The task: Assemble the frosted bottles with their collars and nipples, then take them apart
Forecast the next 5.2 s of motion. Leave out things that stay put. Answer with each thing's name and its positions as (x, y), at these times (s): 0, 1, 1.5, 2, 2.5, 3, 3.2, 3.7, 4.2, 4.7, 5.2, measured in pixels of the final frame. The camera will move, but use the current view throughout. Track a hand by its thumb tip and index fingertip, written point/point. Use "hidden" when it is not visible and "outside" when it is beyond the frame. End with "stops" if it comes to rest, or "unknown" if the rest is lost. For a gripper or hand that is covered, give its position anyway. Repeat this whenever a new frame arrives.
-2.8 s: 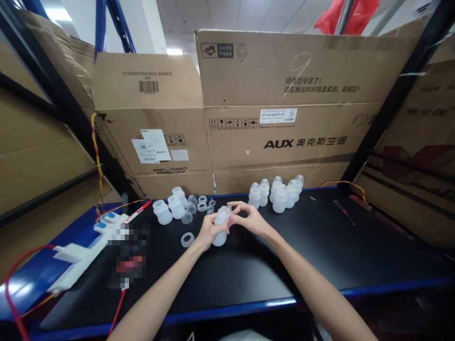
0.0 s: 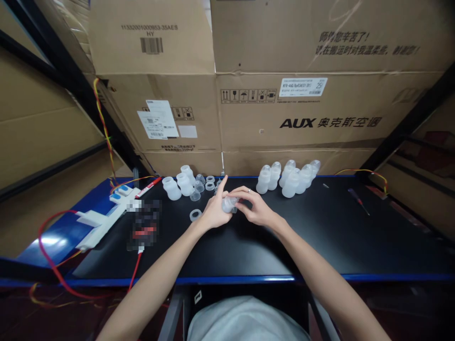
frosted bottle: (227, 206) (227, 204) (230, 207) (231, 204) (232, 200) (266, 193) (270, 196) (265, 191) (272, 190) stops
collar with clear nipple: (229, 202) (230, 201) (232, 202) (230, 201) (236, 195) (261, 183) (264, 183) (268, 181) (275, 180) stops
frosted collar ring: (196, 215) (196, 215) (196, 215) (196, 215) (196, 215) (196, 215) (196, 215) (217, 207) (233, 210) (237, 213) (241, 205)
clear nipple: (218, 191) (218, 191) (218, 191) (218, 191) (218, 191) (218, 191) (218, 191) (218, 191) (218, 191) (215, 191) (228, 200)
right hand: (235, 203)/(226, 198) (232, 203)/(237, 192) (226, 210)/(229, 188) (226, 208)/(228, 194) (232, 198)/(236, 193) (257, 191)/(261, 175) (261, 189)/(266, 175) (265, 184)/(269, 178) (270, 183)/(277, 176) (236, 213)/(237, 204) (240, 209)/(236, 196)

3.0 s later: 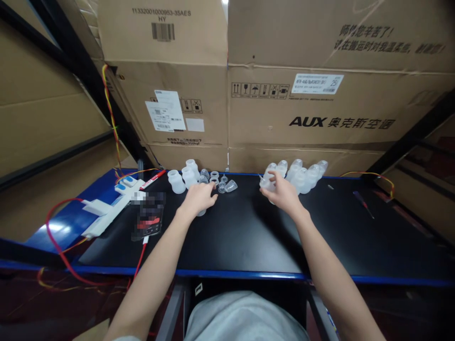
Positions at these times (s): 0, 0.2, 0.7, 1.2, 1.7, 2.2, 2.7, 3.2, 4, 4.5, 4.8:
collar with clear nipple: (267, 181) (269, 181) (274, 179) (281, 178) stops
frosted collar ring: (200, 211) (200, 211) (223, 202) (240, 205) (244, 209) (247, 202) (243, 191) (246, 194) (240, 197) stops
clear nipple: hidden hidden hidden (223, 188) (221, 187) (233, 196) (237, 195) (243, 194) (239, 196) stops
left hand: (217, 194)/(215, 190) (211, 200)/(204, 196) (224, 209)/(228, 202) (243, 214)/(243, 203) (223, 188)/(222, 181) (232, 193)/(232, 194) (240, 200)/(240, 193) (242, 195)/(239, 193) (238, 197)/(236, 190) (235, 200)/(237, 192) (238, 196)/(240, 189)
right hand: (262, 188)/(267, 172) (266, 186)/(272, 172) (271, 182)/(276, 176) (276, 181)/(283, 175) (241, 209)/(242, 200) (244, 205)/(241, 192) (243, 192)/(239, 186) (247, 187)/(239, 188) (236, 203)/(231, 192) (238, 208)/(229, 197) (237, 197)/(230, 194)

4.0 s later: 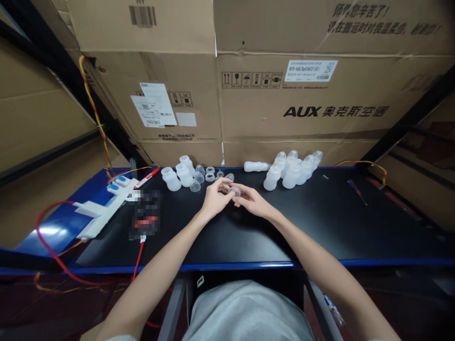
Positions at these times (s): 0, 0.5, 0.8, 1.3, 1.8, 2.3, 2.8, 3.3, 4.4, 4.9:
frosted bottle: (184, 175) (184, 175) (184, 175) (187, 167) (193, 170) (231, 191) (227, 203) (225, 204) (229, 195) (230, 193)
frosted collar ring: (235, 191) (233, 194) (234, 192) (251, 184) (249, 180) (239, 186) (238, 191) (236, 194) (237, 193) (238, 188)
clear nipple: (235, 190) (233, 192) (234, 191) (250, 182) (248, 179) (242, 184) (242, 187) (241, 191) (241, 192) (241, 186)
left hand: (234, 191)/(232, 184) (231, 195)/(233, 187) (234, 191)/(236, 184) (196, 170)/(187, 161) (203, 170)/(194, 162) (242, 196)/(236, 186) (239, 197)/(238, 191) (240, 202)/(237, 194) (240, 201)/(237, 188) (239, 197)/(238, 188)
right hand: (232, 198)/(227, 187) (234, 202)/(225, 192) (233, 192)/(226, 189) (249, 185)/(245, 184) (251, 174)/(245, 172) (240, 188)/(237, 180) (237, 190)/(241, 188) (239, 191)/(239, 187) (243, 186)/(243, 189) (233, 187)/(228, 180)

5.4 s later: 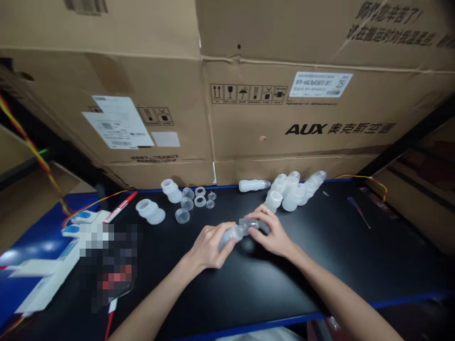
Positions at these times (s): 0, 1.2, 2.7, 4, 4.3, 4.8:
frosted bottle: (272, 202) (272, 202) (272, 202) (272, 202) (271, 205) (281, 209)
frosted bottle: (227, 238) (223, 241) (231, 272) (253, 236) stops
frosted collar ring: (238, 231) (231, 237) (242, 253) (253, 217) stops
clear dome cap: (250, 225) (235, 235) (247, 247) (253, 212) stops
clear dome cap: (183, 215) (183, 215) (183, 215) (183, 209) (182, 211) (209, 212)
left hand: (232, 239)/(236, 226) (226, 230)/(230, 239) (244, 254)/(245, 249) (187, 207)/(184, 194) (187, 206)/(186, 197) (201, 207)/(206, 205)
right hand: (250, 227)/(245, 219) (251, 239)/(229, 237) (245, 237)/(246, 240) (251, 215)/(255, 197) (276, 199)/(288, 188) (274, 213)/(283, 200)

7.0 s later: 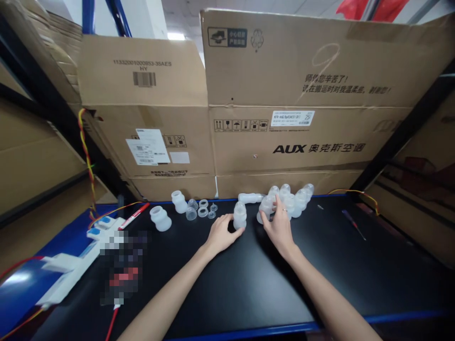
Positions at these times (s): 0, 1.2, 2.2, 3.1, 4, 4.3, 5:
frosted bottle: (240, 219) (251, 209) stops
frosted collar ring: (240, 210) (253, 202) stops
clear dome cap: (240, 207) (254, 198) stops
frosted collar ring: (203, 212) (203, 212) hidden (236, 223) (245, 233) (244, 236) (242, 226)
clear nipple: (213, 207) (213, 207) (213, 215) (243, 226) (247, 233) (247, 236) (244, 223)
left hand: (242, 228)/(238, 220) (208, 214)/(206, 210) (217, 216)/(216, 218) (232, 217)/(233, 218) (247, 241)/(242, 220) (247, 245)/(246, 221) (207, 209)/(204, 204)

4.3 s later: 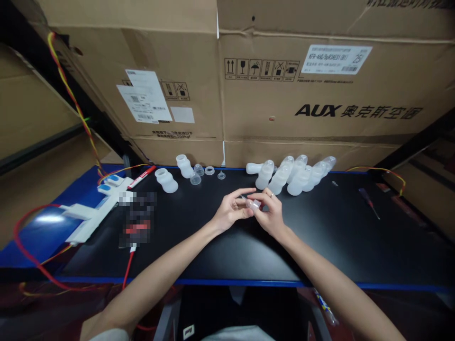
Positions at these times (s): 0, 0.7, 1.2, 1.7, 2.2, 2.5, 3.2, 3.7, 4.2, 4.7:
frosted bottle: (166, 181) (166, 181) (165, 177) (236, 193) (232, 211) (237, 205) (225, 217) (229, 210) (229, 215) (228, 214)
frosted collar ring: (253, 203) (252, 194) (248, 188) (251, 190) (249, 201) (251, 204) (245, 211) (248, 202) (248, 210) (246, 209)
clear nipple: (255, 204) (252, 192) (249, 182) (256, 189) (255, 199) (256, 203) (251, 209) (256, 199) (255, 208) (252, 207)
left hand: (254, 212)/(254, 189) (213, 175)/(210, 169) (176, 171)/(157, 166) (245, 199)/(241, 181) (245, 210)/(247, 204) (247, 216)/(247, 204) (236, 215)/(243, 215) (239, 213)/(246, 203) (239, 216)/(247, 207) (242, 216)/(248, 209)
right hand: (249, 201)/(248, 199) (251, 194)/(249, 185) (252, 192)/(250, 180) (251, 198)/(252, 186) (249, 210)/(245, 194) (248, 212)/(246, 201) (246, 218)/(240, 205) (251, 214)/(266, 221) (245, 217)/(250, 204) (248, 210)/(251, 204)

